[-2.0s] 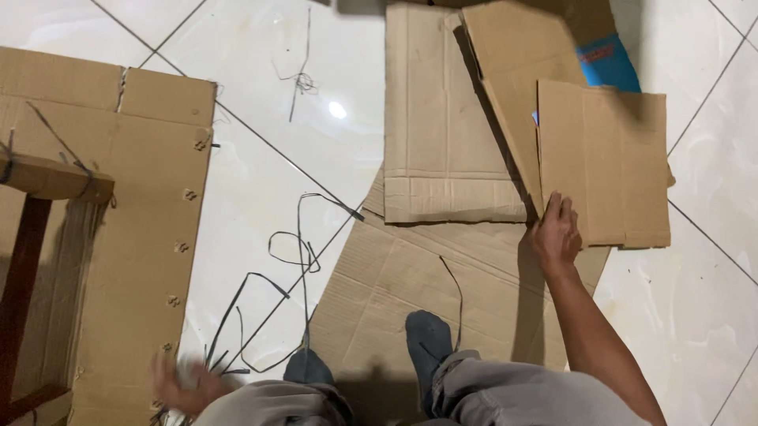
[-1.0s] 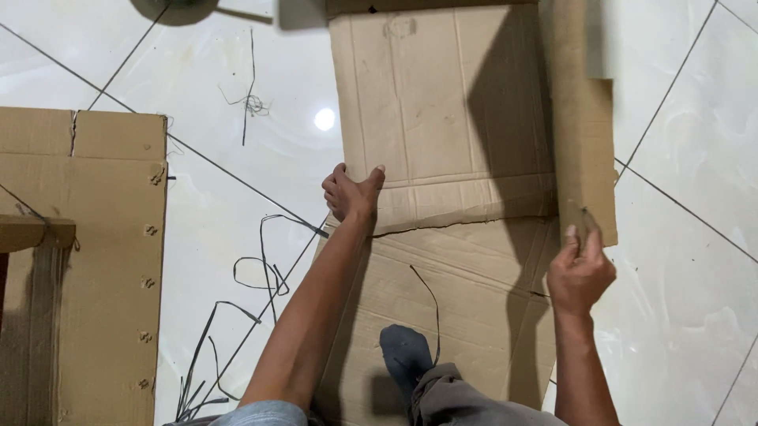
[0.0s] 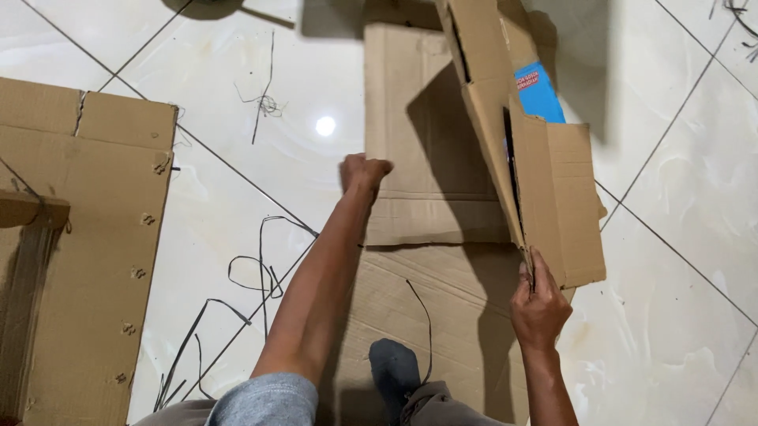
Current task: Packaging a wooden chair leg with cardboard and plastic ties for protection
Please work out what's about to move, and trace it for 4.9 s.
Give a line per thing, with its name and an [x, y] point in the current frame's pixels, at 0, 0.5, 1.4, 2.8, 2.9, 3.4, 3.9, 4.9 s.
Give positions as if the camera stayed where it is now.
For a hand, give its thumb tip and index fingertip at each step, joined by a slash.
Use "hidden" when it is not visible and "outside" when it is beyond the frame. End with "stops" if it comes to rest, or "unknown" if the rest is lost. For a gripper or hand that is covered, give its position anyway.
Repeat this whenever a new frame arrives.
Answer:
bunch of brown cardboard sheets with blue label: [527, 142] [594, 130] [564, 162] [397, 119] [403, 119] [400, 115] [381, 132] [381, 132]
pale creased cardboard sheet: [436, 140] [461, 131] [368, 77] [405, 240] [405, 241] [430, 234] [391, 231] [391, 231]
narrow folded cardboard strip: hidden hidden hidden hidden hidden hidden [337, 205] [301, 209]
left hand: [386, 169]/[372, 167] [426, 174]/[425, 163] [378, 150]/[376, 158] [357, 192]/[371, 180] [359, 191]/[372, 180] [405, 186]/[398, 179] [384, 217]/[381, 202] [266, 301]/[266, 281]
right hand: [527, 272]/[535, 249] [596, 262]/[612, 255] [574, 260]/[586, 234] [420, 237]/[420, 221] [413, 239]/[413, 224] [370, 250]/[368, 241] [343, 251]/[337, 252] [290, 250]/[314, 214]

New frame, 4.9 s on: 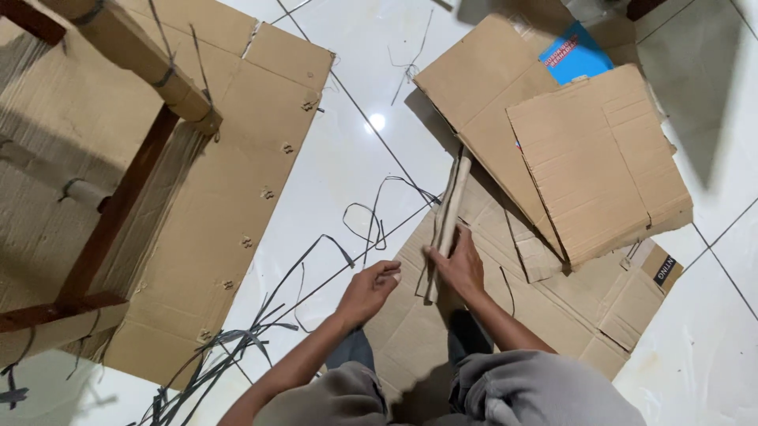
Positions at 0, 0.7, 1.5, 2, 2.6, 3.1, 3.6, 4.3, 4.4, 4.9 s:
narrow folded cardboard strip: [448, 219] [345, 233] [279, 246] [291, 208] [269, 183] [265, 186] [265, 190] [273, 200] [271, 199] [278, 200]
left hand: [397, 278]/[399, 265] [354, 248]/[356, 239] [278, 259]/[304, 254] [304, 250]/[289, 227] [243, 217]/[240, 205] [244, 212]/[247, 195] [251, 213]/[241, 208] [254, 225]/[253, 226] [255, 225]/[254, 227] [264, 236]/[267, 232]
right hand: [426, 249]/[454, 228] [390, 265]/[381, 251] [343, 250]/[346, 238] [322, 257]/[318, 245] [273, 240]/[282, 236] [276, 188]/[260, 172] [289, 169]/[271, 159] [295, 168]/[302, 169] [295, 170]/[305, 171] [319, 173]/[304, 175]

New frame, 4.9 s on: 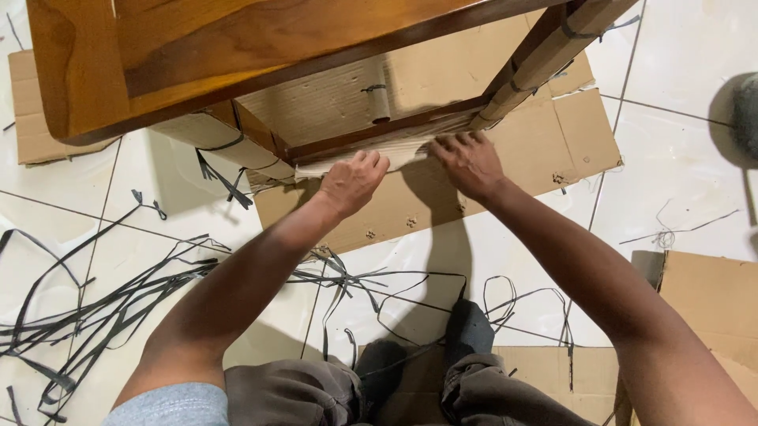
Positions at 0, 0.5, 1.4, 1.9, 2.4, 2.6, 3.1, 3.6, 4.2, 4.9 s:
narrow folded cardboard strip: [400, 151] [403, 146] [399, 132] [398, 133] [391, 132] [387, 132] [380, 131] [370, 128] [405, 200] [405, 200]
left hand: [369, 170]/[374, 168] [371, 162]/[370, 163] [366, 119]/[359, 119] [354, 141]/[358, 121] [359, 158]/[350, 141] [361, 159]/[347, 150] [360, 156]/[346, 148] [334, 162]/[337, 118] [352, 264]/[356, 258] [273, 341]/[259, 322]
right hand: [445, 155]/[433, 148] [447, 133]/[449, 136] [445, 134]/[426, 101] [434, 128]/[442, 120] [442, 136]/[439, 119] [439, 138]/[439, 121] [437, 134]/[438, 120] [426, 131]/[426, 81] [410, 250]/[397, 242] [386, 320]/[350, 313]

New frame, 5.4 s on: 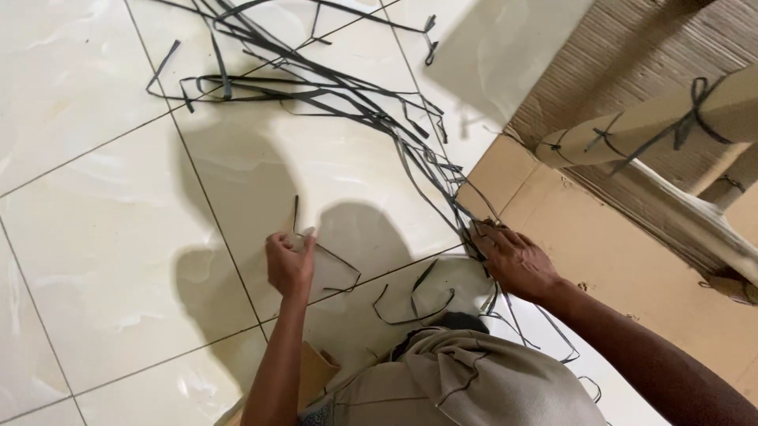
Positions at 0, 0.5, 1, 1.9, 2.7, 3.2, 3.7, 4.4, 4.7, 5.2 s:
narrow folded cardboard strip: [687, 219] [687, 219] [687, 219] [688, 199] [659, 191] [705, 190] [668, 183] [685, 178] [684, 178] [699, 181]
short black plastic tie: [322, 250] [329, 240] [491, 195] [652, 275] [688, 260] [711, 257] [704, 242] [720, 228] [719, 227] [732, 233]
left hand: [310, 238]/[283, 236] [325, 219]/[323, 220] [508, 204]/[504, 197] [697, 237]/[747, 235] [696, 198]/[685, 200] outside outside/[745, 214] outside outside outside
right hand: [490, 260]/[474, 237] [485, 254]/[482, 236] [535, 225]/[519, 213] [674, 305]/[657, 309] outside outside outside/[754, 262] outside/[755, 256] outside/[749, 253] outside

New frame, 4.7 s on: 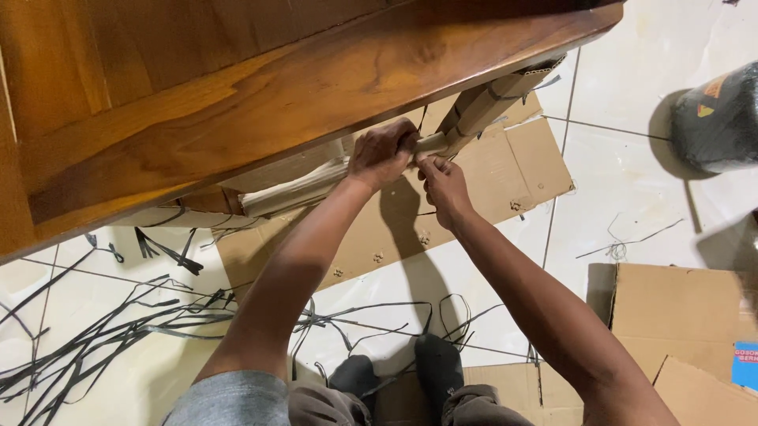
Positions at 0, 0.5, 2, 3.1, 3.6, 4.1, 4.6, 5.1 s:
short black plastic tie: [417, 147] [423, 144] hidden [426, 152] [427, 154] [424, 151] [428, 154] [431, 154]
left hand: [418, 135]/[412, 140] [422, 138]/[420, 140] [421, 157]/[419, 153] [416, 146]/[421, 138] [422, 151]/[421, 143] [421, 129]/[423, 126] [427, 146]/[430, 142] [429, 155]/[433, 149]
right hand: [423, 151]/[425, 172] [424, 144]/[426, 165] [423, 118]/[426, 129] [423, 181]/[426, 152] [423, 168]/[418, 175] [432, 173]/[428, 177] [434, 166]/[436, 167] [437, 157]/[433, 157]

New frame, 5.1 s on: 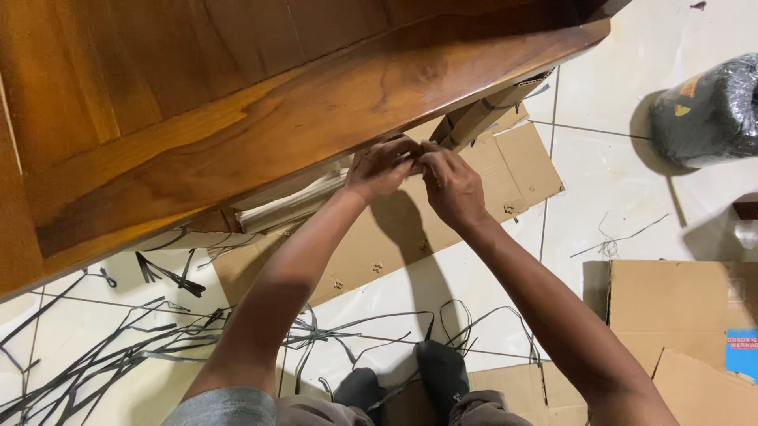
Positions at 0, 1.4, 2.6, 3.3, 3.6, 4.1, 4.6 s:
left hand: [416, 161]/[420, 154] [410, 164]/[413, 159] [399, 137]/[399, 138] [410, 148]/[412, 144] [410, 155]/[418, 150] [408, 157]/[409, 152] [409, 159]/[408, 154]

